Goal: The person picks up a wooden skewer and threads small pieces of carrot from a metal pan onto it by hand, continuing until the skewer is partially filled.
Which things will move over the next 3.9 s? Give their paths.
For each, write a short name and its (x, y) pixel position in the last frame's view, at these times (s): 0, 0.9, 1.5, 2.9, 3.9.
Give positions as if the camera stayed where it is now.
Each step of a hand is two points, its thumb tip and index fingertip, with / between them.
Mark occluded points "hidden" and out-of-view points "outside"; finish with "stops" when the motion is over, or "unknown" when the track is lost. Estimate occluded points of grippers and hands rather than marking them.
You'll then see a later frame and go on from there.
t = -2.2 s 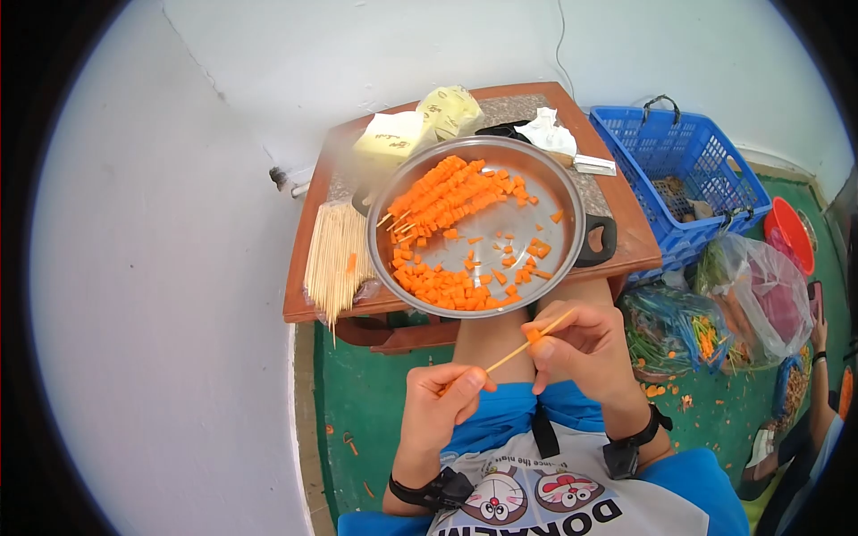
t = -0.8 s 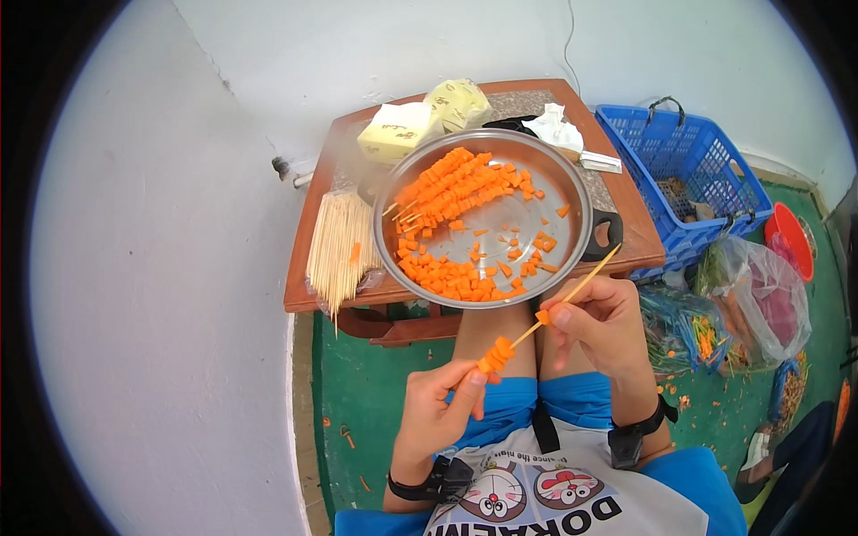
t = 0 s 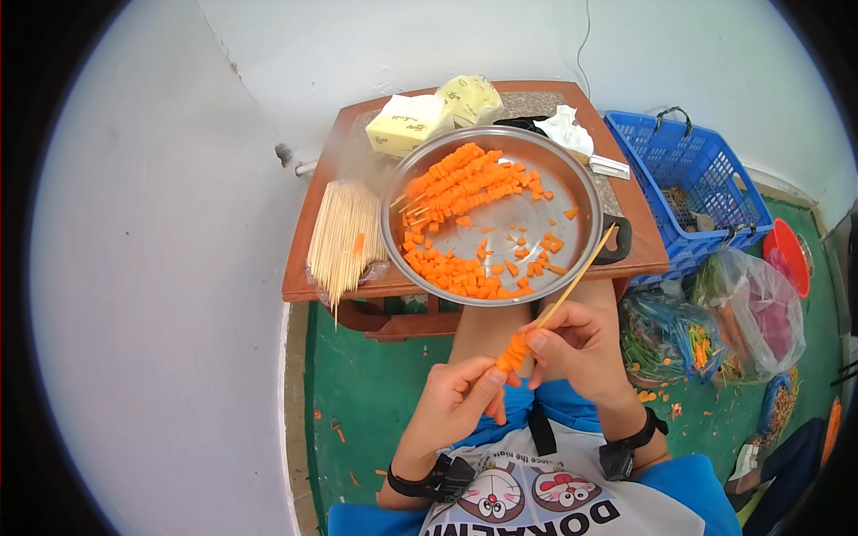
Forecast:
wooden skewer: (544, 320) (403, 354) (432, 353) (495, 371) (503, 400)
carrot piece: hidden hidden (518, 234) (569, 291) (584, 350)
left hand: (503, 373)/(514, 379) (396, 367)/(422, 375) (423, 363)/(442, 364) (486, 380)/(496, 376) (486, 404)/(501, 418)
right hand: (540, 335)/(530, 335) (479, 230)/(470, 227) (528, 247)/(534, 233) (589, 283)/(555, 279) (596, 352)/(574, 333)

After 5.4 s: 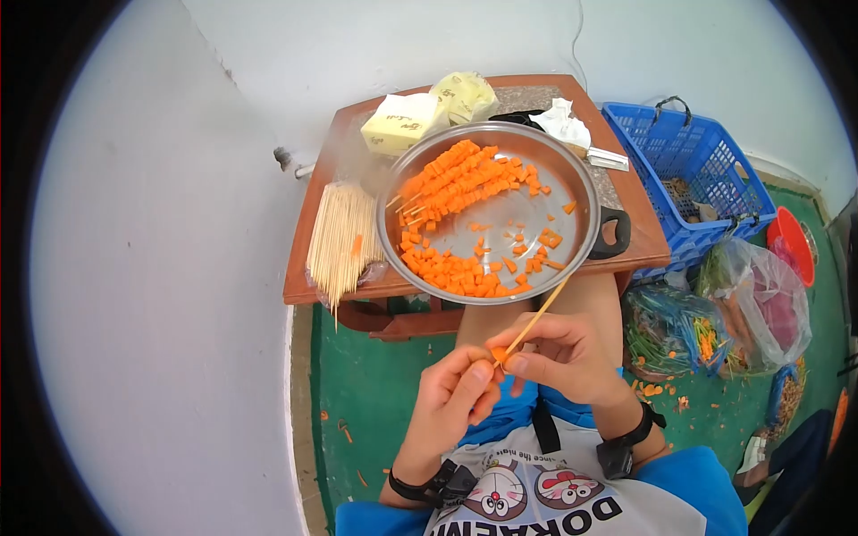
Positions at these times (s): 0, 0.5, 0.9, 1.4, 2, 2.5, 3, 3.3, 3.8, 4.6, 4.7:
wooden skewer: (504, 358) (496, 354) (503, 357) (472, 349) (474, 348) (461, 344) (401, 357) (390, 354) (421, 358) (493, 370) (493, 370)
carrot piece: (500, 356) (504, 336) (499, 363) (469, 351) (463, 353) (450, 357) (400, 367) hidden hidden hidden hidden
left hand: (479, 359)/(498, 370) (474, 357)/(500, 365) (466, 365)/(484, 396) (442, 363)/(469, 380) (436, 361)/(444, 336) (435, 360)/(450, 341) (394, 372)/(407, 348) (389, 368)/(406, 360) (423, 366)/(441, 368) (489, 377)/(499, 375) (489, 378)/(499, 376)
right hand: (514, 360)/(495, 339) (513, 347)/(494, 319) (509, 370)/(491, 352) (484, 361)/(466, 341) (477, 355)/(460, 336) (478, 358)/(463, 346) (488, 246)/(480, 243) (484, 263)/(482, 259) (504, 233)/(508, 228) (573, 284)/(536, 274) (574, 284)/(535, 278)

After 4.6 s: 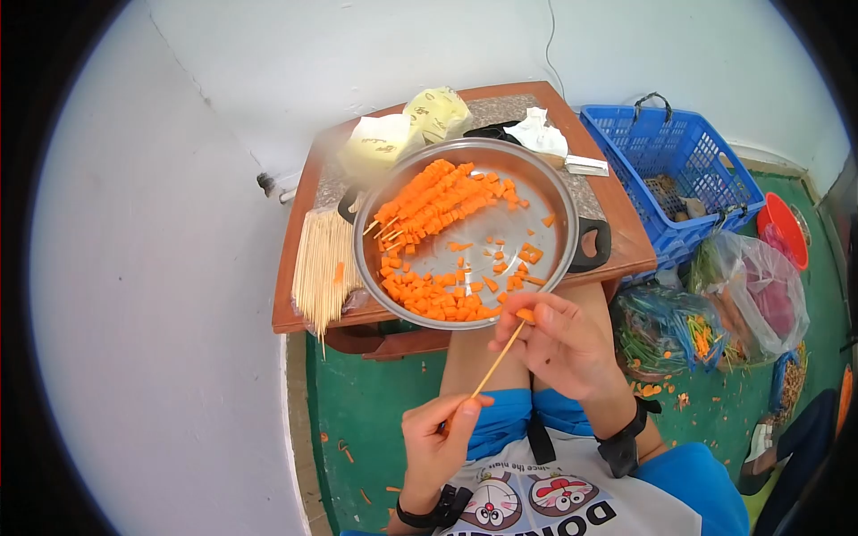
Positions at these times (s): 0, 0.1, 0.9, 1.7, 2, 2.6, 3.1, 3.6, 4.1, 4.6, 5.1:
wooden skewer: (475, 394) (475, 394) (477, 406) (482, 408) (482, 404) (481, 405) (480, 406) (480, 406) (482, 413) (483, 418) (486, 400)
carrot piece: (526, 315) (526, 318) (531, 335) (540, 341) (543, 331) (539, 327) (533, 333) (532, 331) (537, 354) (542, 369) (483, 401)
left hand: (471, 401)/(482, 398) (471, 402)/(482, 399) (474, 412)/(483, 410) stops
right hand: (546, 308)/(508, 300) (548, 308)/(508, 304) (540, 330)/(511, 314) (556, 329)/(532, 324) (557, 318)/(538, 317) (557, 323)/(531, 309) (552, 331)/(519, 323) (550, 330)/(516, 321) (542, 363)/(524, 337) (547, 383)/(531, 358) (498, 412)/(479, 389)

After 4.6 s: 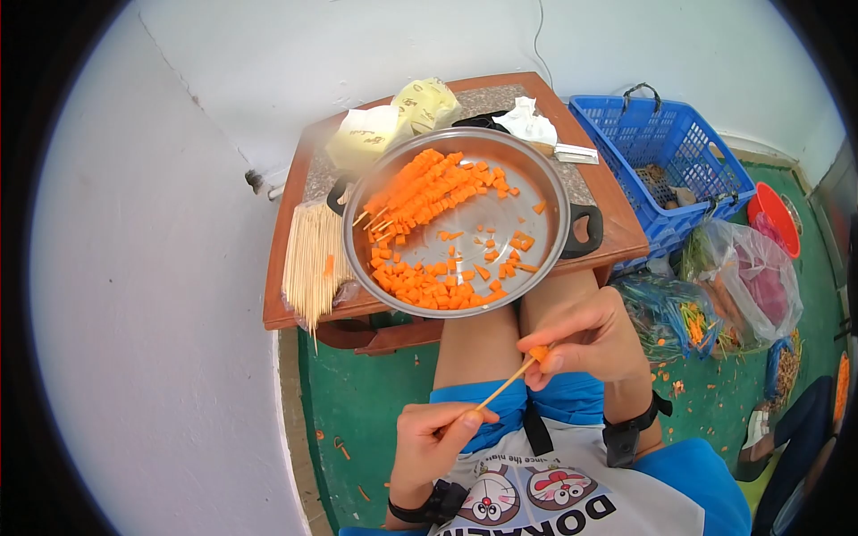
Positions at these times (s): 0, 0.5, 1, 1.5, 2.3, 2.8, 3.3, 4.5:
wooden skewer: (480, 407) (482, 388) (480, 379) (471, 379) (503, 454) (443, 412) (419, 403) (477, 383)
carrot piece: (539, 354) (480, 388) (475, 382) (461, 384) (487, 453) hidden hidden hidden
left hand: (476, 411)/(487, 415) (469, 393)/(492, 411) (455, 380)/(462, 416) (451, 382)/(442, 418) (488, 440)/(487, 466) (428, 411)/(438, 439) (403, 402)/(424, 426) (471, 391)/(480, 394)
right hand: (544, 368)/(527, 343) (495, 399)/(475, 377) (496, 378)/(475, 363) (475, 389)/(454, 374) (498, 443)/(484, 450) (501, 170)/(500, 166) (449, 267)/(451, 258) (558, 299)/(525, 300)

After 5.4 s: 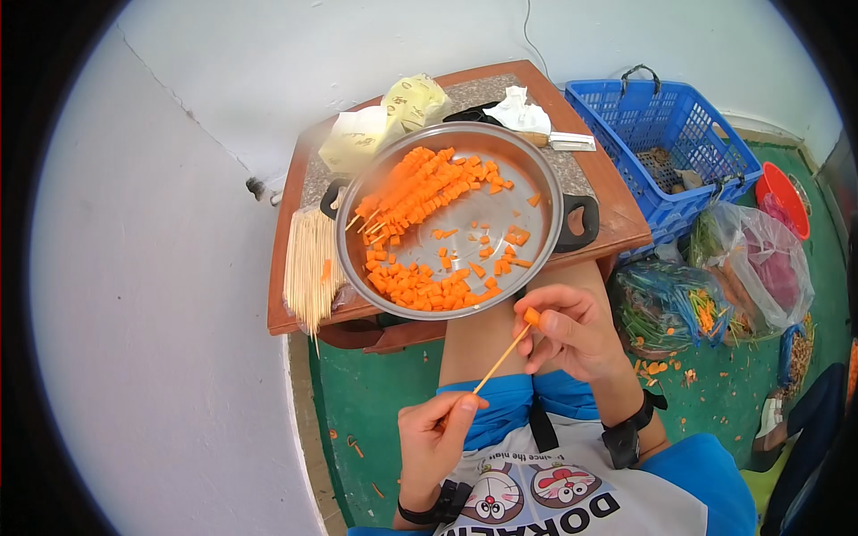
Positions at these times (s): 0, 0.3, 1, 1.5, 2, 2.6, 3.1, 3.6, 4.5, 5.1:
wooden skewer: (476, 391) (477, 394) (477, 397) (473, 395) (473, 417) (473, 402) (474, 390) (471, 382) (478, 368) (465, 352)
carrot piece: (532, 318) (535, 329) (528, 346) (531, 349) (527, 397) (523, 356) (518, 346) (496, 351) (512, 338) (457, 362)
left hand: (469, 398)/(478, 400) (472, 400)/(482, 403) (473, 399)/(488, 409) (473, 393)/(475, 389) (466, 416)/(481, 433) (472, 406)/(483, 415) (473, 394)/(483, 402) (465, 384)/(480, 372) (449, 386)/(465, 382) (428, 372)/(464, 371)
right hand: (547, 316)/(519, 302) (546, 336)/(528, 313) (529, 368)/(518, 326) (521, 369)/(512, 324) (529, 405)/(509, 378) (523, 369)/(500, 354) (515, 366)/(493, 352) (500, 359)/(483, 345) (520, 342)/(494, 326) (488, 353)/(468, 324)

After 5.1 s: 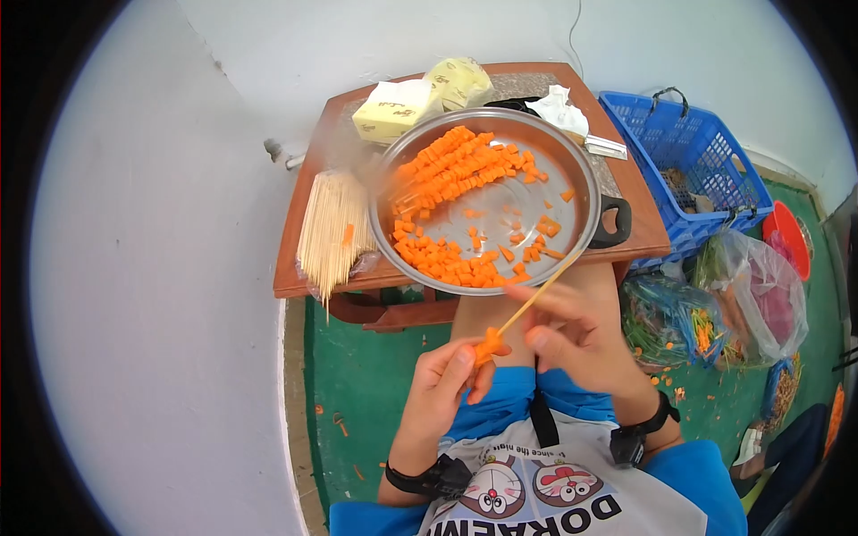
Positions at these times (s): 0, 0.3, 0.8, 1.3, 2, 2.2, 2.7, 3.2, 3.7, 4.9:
wooden skewer: (503, 330) (427, 343) (386, 333) (427, 341) (463, 348) (474, 360) (480, 364) (482, 369) (480, 366) (489, 373)
carrot piece: (493, 339) (423, 351) (389, 345) (425, 350) (459, 359) (470, 368) hidden hidden hidden hidden
carrot piece: hidden hidden hidden (507, 223) (557, 261) (563, 275) (561, 289) (560, 296) (559, 295) (562, 323)
left hand: (466, 346)/(497, 350) (404, 365)/(434, 346) (387, 359)/(403, 341) (424, 359)/(436, 346) (448, 358)/(471, 354) (462, 361)/(480, 361) (469, 367)/(483, 365) (468, 370)/(478, 369) (472, 372)/(474, 367) (477, 370)/(494, 374)
right hand: (533, 330)/(514, 300) (537, 221)/(526, 205) (489, 251)/(486, 245) (505, 212)/(512, 220) (576, 256)/(542, 248) (581, 261)/(545, 262) (583, 284)/(547, 270) (584, 293)/(544, 277) (582, 295)/(540, 274) (572, 334)/(553, 306)

